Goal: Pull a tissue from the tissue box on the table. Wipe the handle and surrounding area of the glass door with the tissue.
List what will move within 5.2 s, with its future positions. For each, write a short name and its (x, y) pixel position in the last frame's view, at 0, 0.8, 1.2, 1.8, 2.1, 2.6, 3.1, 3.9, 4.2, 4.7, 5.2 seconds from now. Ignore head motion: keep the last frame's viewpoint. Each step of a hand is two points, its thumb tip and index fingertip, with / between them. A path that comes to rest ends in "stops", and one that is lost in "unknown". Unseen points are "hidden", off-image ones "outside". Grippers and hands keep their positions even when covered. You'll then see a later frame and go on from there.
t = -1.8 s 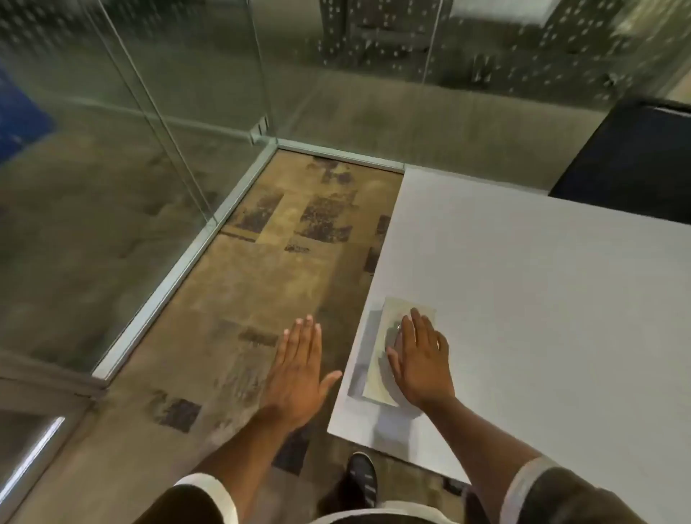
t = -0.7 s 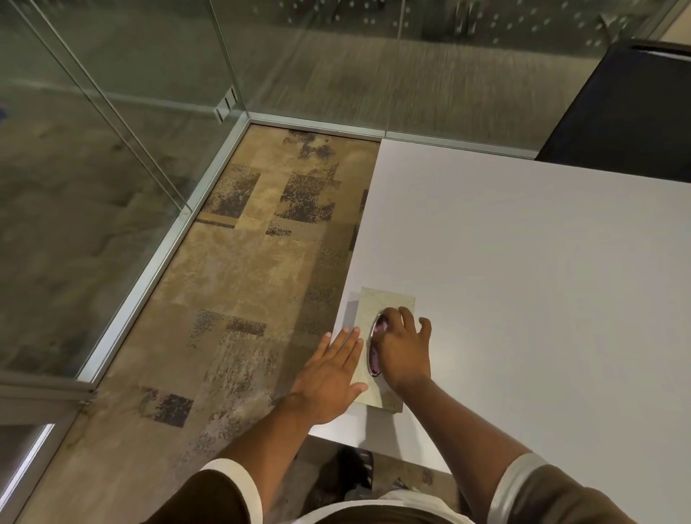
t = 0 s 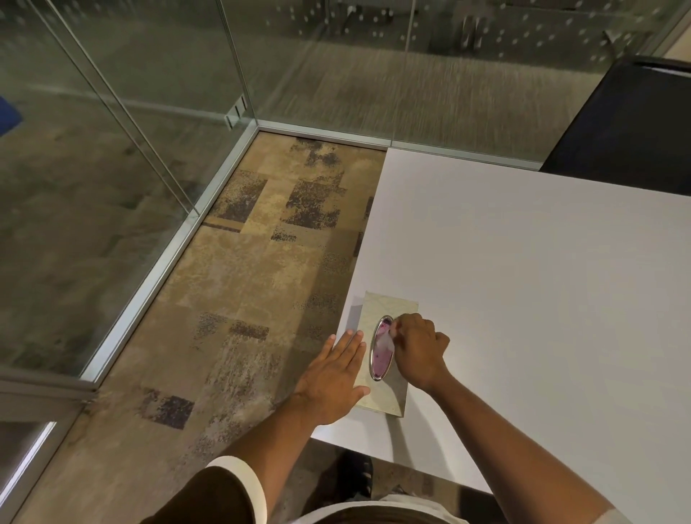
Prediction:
white tissue: (385, 339) (349, 340) (213, 389) outside outside outside outside outside outside outside outside
left hand: (369, 384)/(363, 338) (337, 347)/(338, 353) (205, 395)/(206, 400) outside outside outside outside unknown
right hand: (401, 336)/(395, 334) (368, 310)/(360, 323) (228, 356)/(220, 359) outside outside outside outside outside outside outside outside

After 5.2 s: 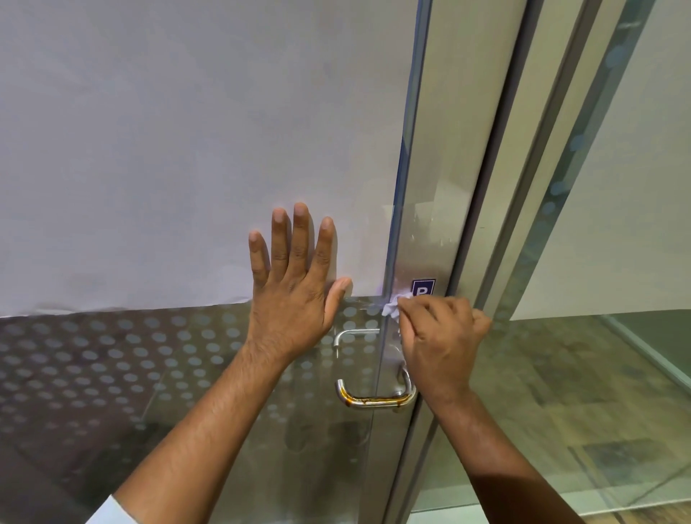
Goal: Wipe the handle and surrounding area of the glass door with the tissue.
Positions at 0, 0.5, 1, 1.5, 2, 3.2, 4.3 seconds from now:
white tissue: (395, 306) (401, 313) (397, 315) (392, 320) (387, 343) (393, 311) (406, 296)
right hand: (407, 306)/(406, 300) (413, 310)/(414, 304) (407, 316)/(406, 311) (401, 329)/(400, 324) (396, 352)/(399, 347) (408, 308)/(406, 309) (417, 288)/(415, 285)

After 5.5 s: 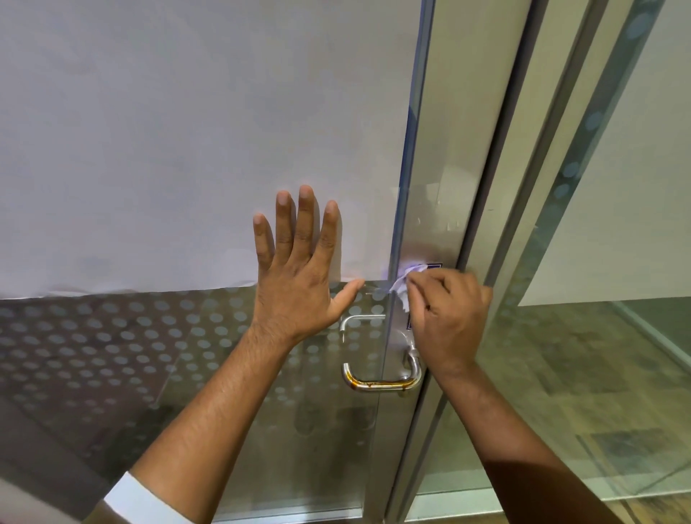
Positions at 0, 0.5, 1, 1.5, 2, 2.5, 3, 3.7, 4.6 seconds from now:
white tissue: (407, 281) (410, 289) (399, 328) (418, 364) (413, 378) (413, 377) (395, 388) (392, 387) (356, 387)
right hand: (420, 272)/(417, 271) (421, 283)/(419, 281) (412, 332)/(410, 325) (429, 354)/(420, 350) (416, 377)/(408, 369) (415, 377)/(406, 372) (390, 386)/(390, 380) (401, 401)/(395, 390) (365, 397)/(360, 394)

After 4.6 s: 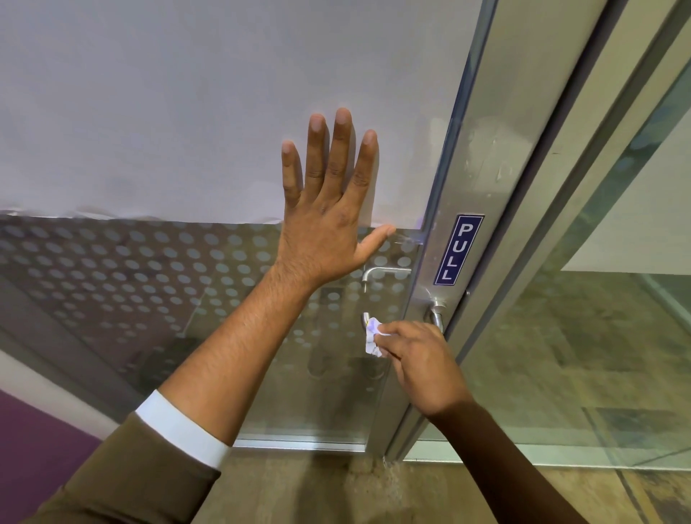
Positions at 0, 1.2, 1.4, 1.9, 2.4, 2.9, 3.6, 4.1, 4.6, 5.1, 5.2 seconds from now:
white tissue: (375, 336) (369, 330) (357, 313) (360, 316) (397, 335) (364, 328) (363, 326) (384, 340) (437, 337) (440, 325) (440, 316)
right hand: (384, 347)/(378, 343) (378, 356)/(378, 341) (365, 327)/(362, 322) (373, 335)/(365, 321) (410, 364)/(402, 339) (385, 342)/(369, 342) (380, 337)/(366, 332) (410, 351)/(388, 346) (449, 348)/(439, 329) (455, 318)/(451, 309) (446, 313)/(450, 306)

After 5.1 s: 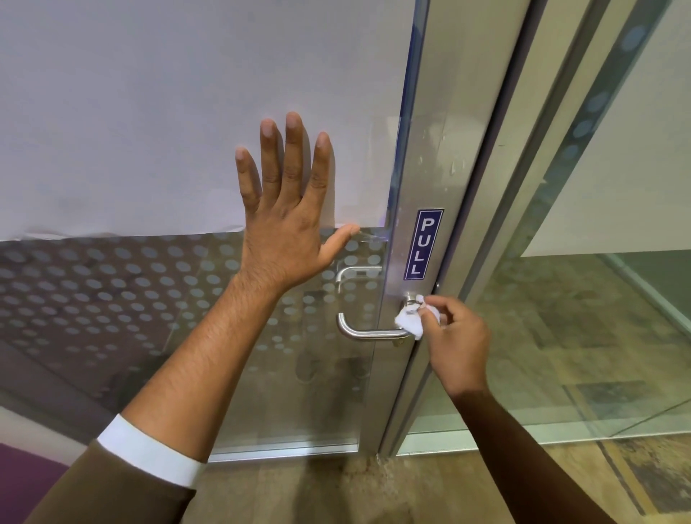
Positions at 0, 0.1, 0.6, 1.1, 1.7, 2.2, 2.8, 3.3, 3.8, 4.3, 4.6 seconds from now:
white tissue: (413, 319) (412, 310) (401, 327) (403, 319) (348, 329) (336, 309) (329, 315) (353, 329) (404, 323) (410, 333) (404, 344)
right hand: (427, 310)/(422, 303) (418, 307)/(421, 299) (403, 321)/(403, 317) (403, 322)/(404, 325) (355, 342)/(355, 334) (336, 307)/(341, 320) (333, 304)/(335, 316) (374, 342)/(361, 334) (408, 334)/(402, 326) (410, 323)/(409, 330) (395, 332)/(403, 341)

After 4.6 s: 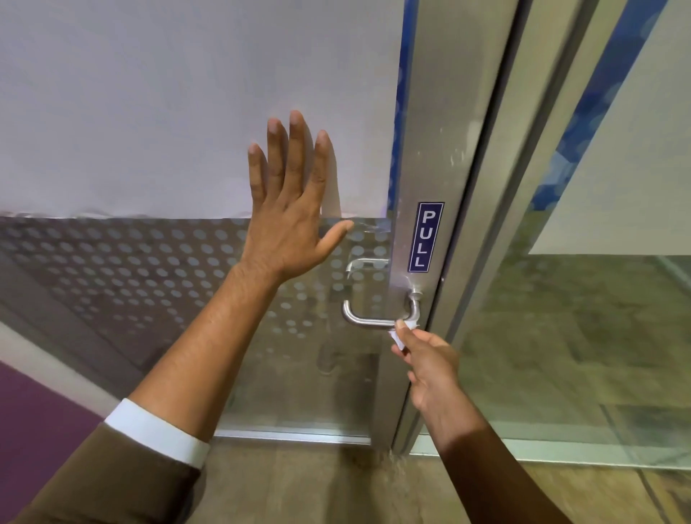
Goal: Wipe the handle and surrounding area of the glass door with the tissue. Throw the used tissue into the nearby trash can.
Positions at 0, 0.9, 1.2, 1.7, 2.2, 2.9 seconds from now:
white tissue: (402, 334) (270, 393) (181, 432) (71, 483) (94, 488) (103, 518)
left hand: (352, 212)/(311, 132) (227, 420)/(185, 380) (145, 486)/(98, 454) outside outside outside
right hand: (396, 322)/(404, 331) (271, 400)/(272, 393) (190, 434)/(190, 426) (81, 486)/(75, 487) (102, 486)/(103, 490) (109, 503)/(104, 484)

